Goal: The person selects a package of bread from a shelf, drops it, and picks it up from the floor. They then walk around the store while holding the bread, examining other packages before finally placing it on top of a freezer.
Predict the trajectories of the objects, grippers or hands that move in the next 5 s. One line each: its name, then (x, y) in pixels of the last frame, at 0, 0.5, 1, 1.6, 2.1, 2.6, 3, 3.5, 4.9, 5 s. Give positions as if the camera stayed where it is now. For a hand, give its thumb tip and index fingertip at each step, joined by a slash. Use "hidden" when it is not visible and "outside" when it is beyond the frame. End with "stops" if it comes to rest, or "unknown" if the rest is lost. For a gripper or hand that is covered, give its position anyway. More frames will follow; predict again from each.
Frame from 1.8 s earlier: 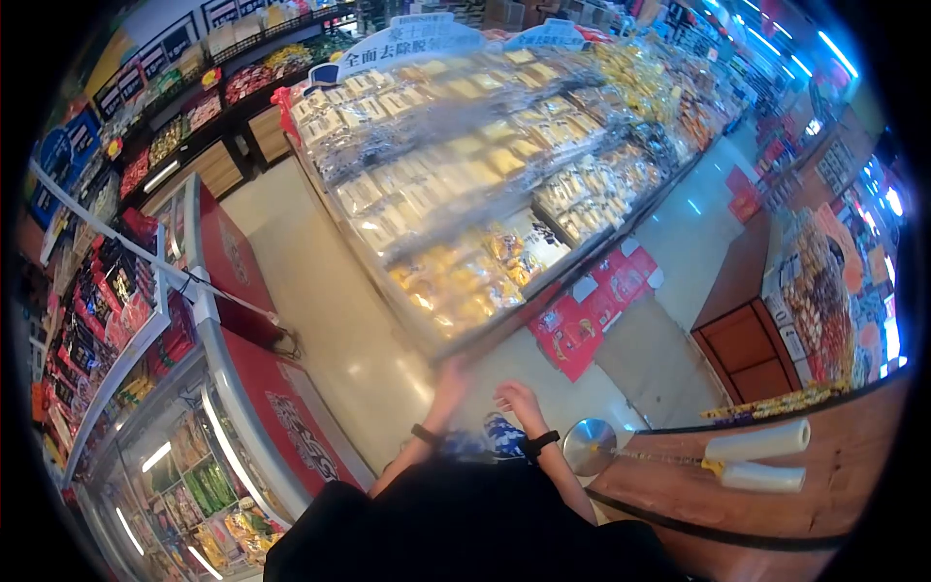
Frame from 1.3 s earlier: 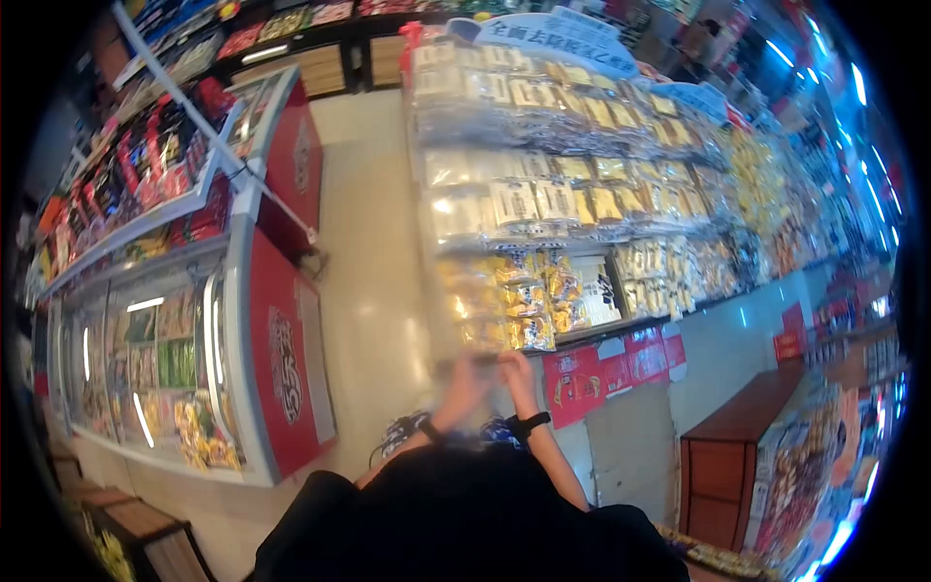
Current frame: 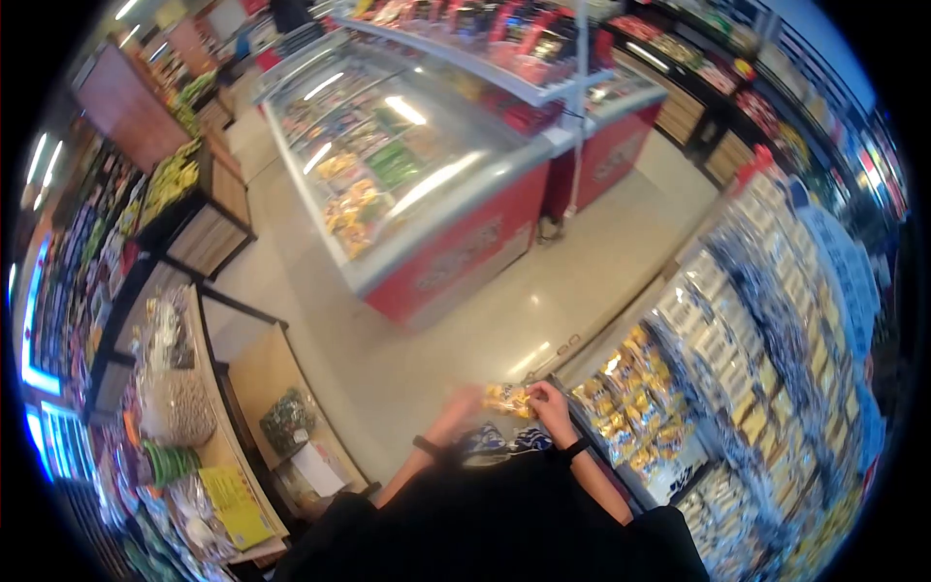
small yellow bread packet: (508, 399) (382, 358) (346, 306) (339, 215) (357, 199) hidden hidden hidden hidden hidden
left hand: (477, 393)/(483, 392) (352, 360)/(361, 356) (323, 308)/(332, 305) (319, 220)/(328, 222) (343, 195)/(355, 192) (337, 200)/(349, 204) (365, 247)/(374, 254) (405, 380)/(412, 388) (599, 434)/(605, 426) (599, 437)/(605, 427)
right hand: (531, 398)/(529, 393) (404, 353)/(403, 350) (355, 293)/(360, 299) (341, 217)/(348, 216) (359, 208)/(369, 204) (369, 268)/(372, 267) (372, 319)/(374, 314) (388, 423)/(392, 416) (619, 466)/(623, 461) (621, 461)/(632, 456)

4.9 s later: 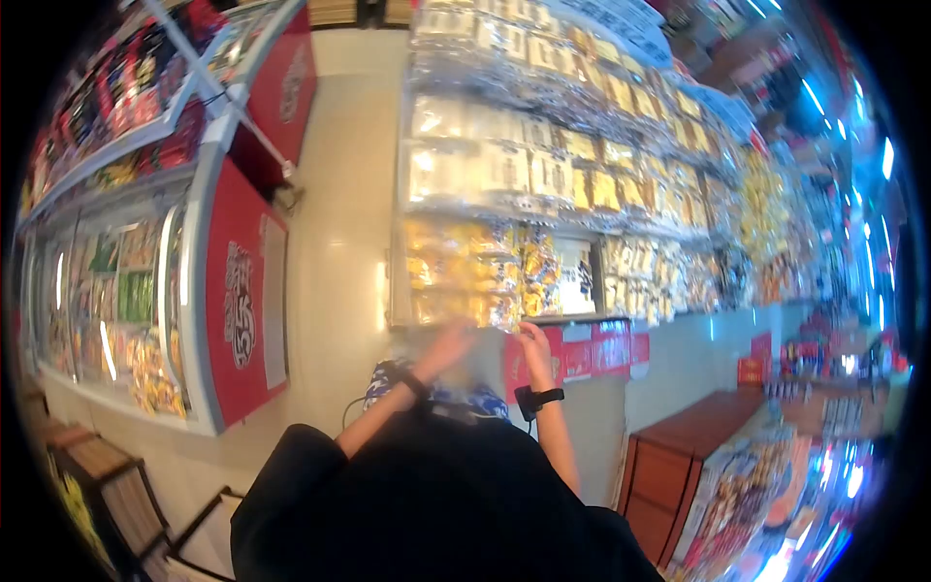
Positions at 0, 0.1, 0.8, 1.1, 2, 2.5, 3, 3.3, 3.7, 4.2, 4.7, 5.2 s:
small yellow bread packet: (502, 311) (499, 313) (494, 372) (421, 401) (262, 491) (183, 492) (134, 434) (133, 405) (141, 398) hidden hidden hidden
left hand: (475, 337)/(474, 323) (479, 335)/(475, 321) (476, 372)/(475, 363) (398, 413)/(395, 406) (270, 508)/(268, 502) (177, 512)/(175, 504) (126, 446)/(119, 432) (127, 413)/(125, 402) (138, 417)/(135, 404) (159, 435)/(164, 430) (253, 465)/(263, 460) (357, 452)/(367, 443)
right hand: (522, 335)/(520, 326) (518, 328)/(523, 314) (511, 369)/(507, 363) (439, 391)/(430, 384) (254, 485)/(249, 482) (193, 474)/(191, 471) (146, 434)/(144, 429) (141, 414)/(139, 402) (147, 421)/(146, 405) (172, 433)/(173, 425) (287, 477)/(288, 470) (378, 464)/(377, 458)

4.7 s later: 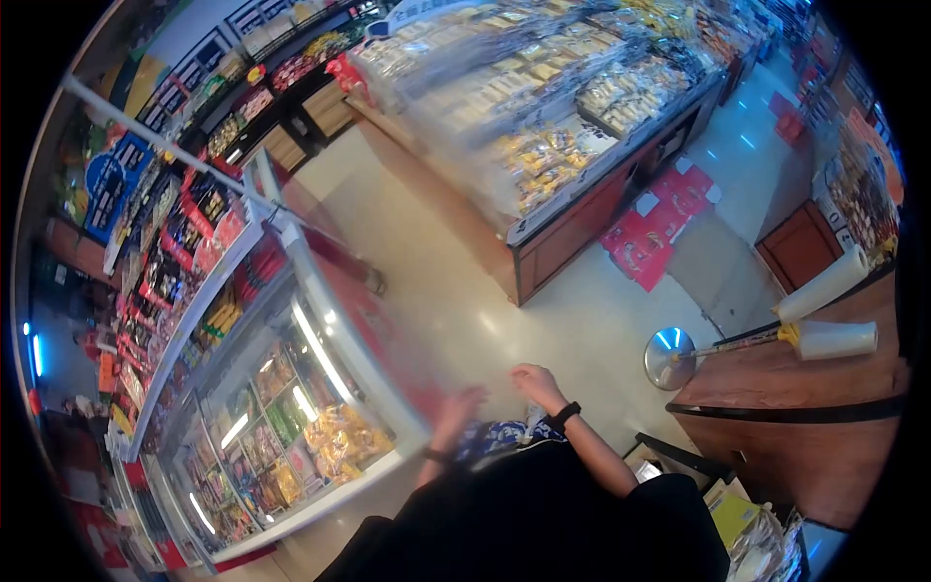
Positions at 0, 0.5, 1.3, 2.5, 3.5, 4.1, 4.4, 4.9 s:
small yellow bread packet: hidden hidden hidden (537, 206) (476, 402) (376, 443) (350, 439) (351, 432)
left hand: (477, 395)/(484, 389) (549, 301)/(551, 294) (541, 185)/(525, 174) (529, 216)/(534, 217) (475, 421)/(473, 412) (372, 461)/(373, 456) (349, 455)/(348, 453) (344, 447)/(344, 445)
right hand: (512, 378)/(510, 376) (576, 325)/(572, 323) (547, 183)/(542, 185) (550, 199)/(543, 201) (479, 374)/(475, 376) (381, 417)/(381, 419) (348, 428)/(344, 429) (354, 427)/(356, 417)

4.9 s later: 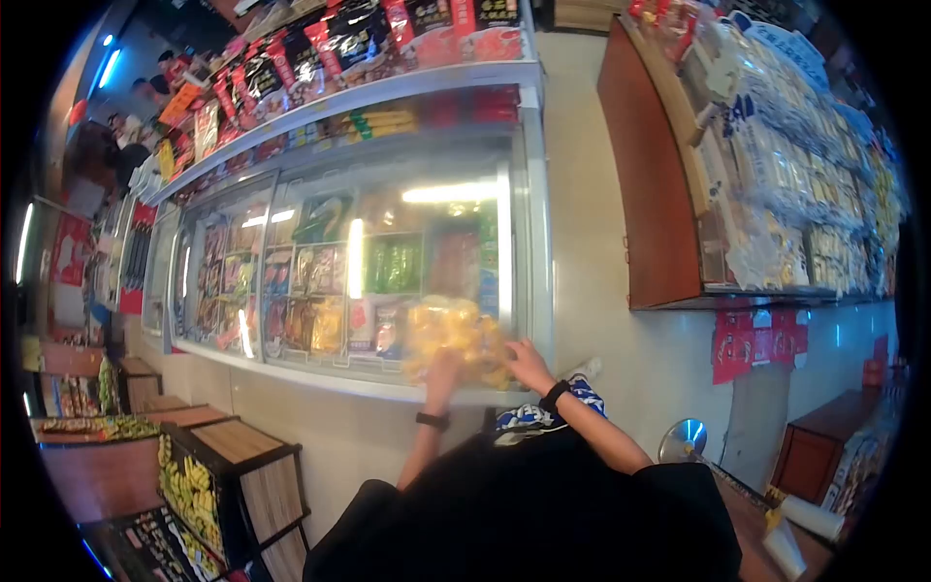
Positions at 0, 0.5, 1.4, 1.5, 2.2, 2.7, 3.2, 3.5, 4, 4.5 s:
small yellow bread packet: hidden hidden hidden hidden hidden (783, 257) (783, 271) (785, 274) (758, 312) (689, 398)
left hand: (455, 358)/(455, 355) (478, 345)/(455, 334) (736, 344)/(737, 331) (740, 342)/(739, 330) (780, 287)/(776, 267) (789, 265)/(782, 259) (785, 275)/(780, 271) (794, 277)/(789, 273) (766, 326)/(759, 327) (688, 428)/(683, 417)
right hand: (501, 359)/(504, 345) (572, 363)/(567, 361) (728, 378)/(726, 372) (734, 375)/(731, 369) (784, 304)/(780, 303) (790, 270)/(789, 258) (787, 272)/(786, 260) (784, 273)/(782, 266) (760, 304)/(760, 300) (696, 373)/(692, 372)

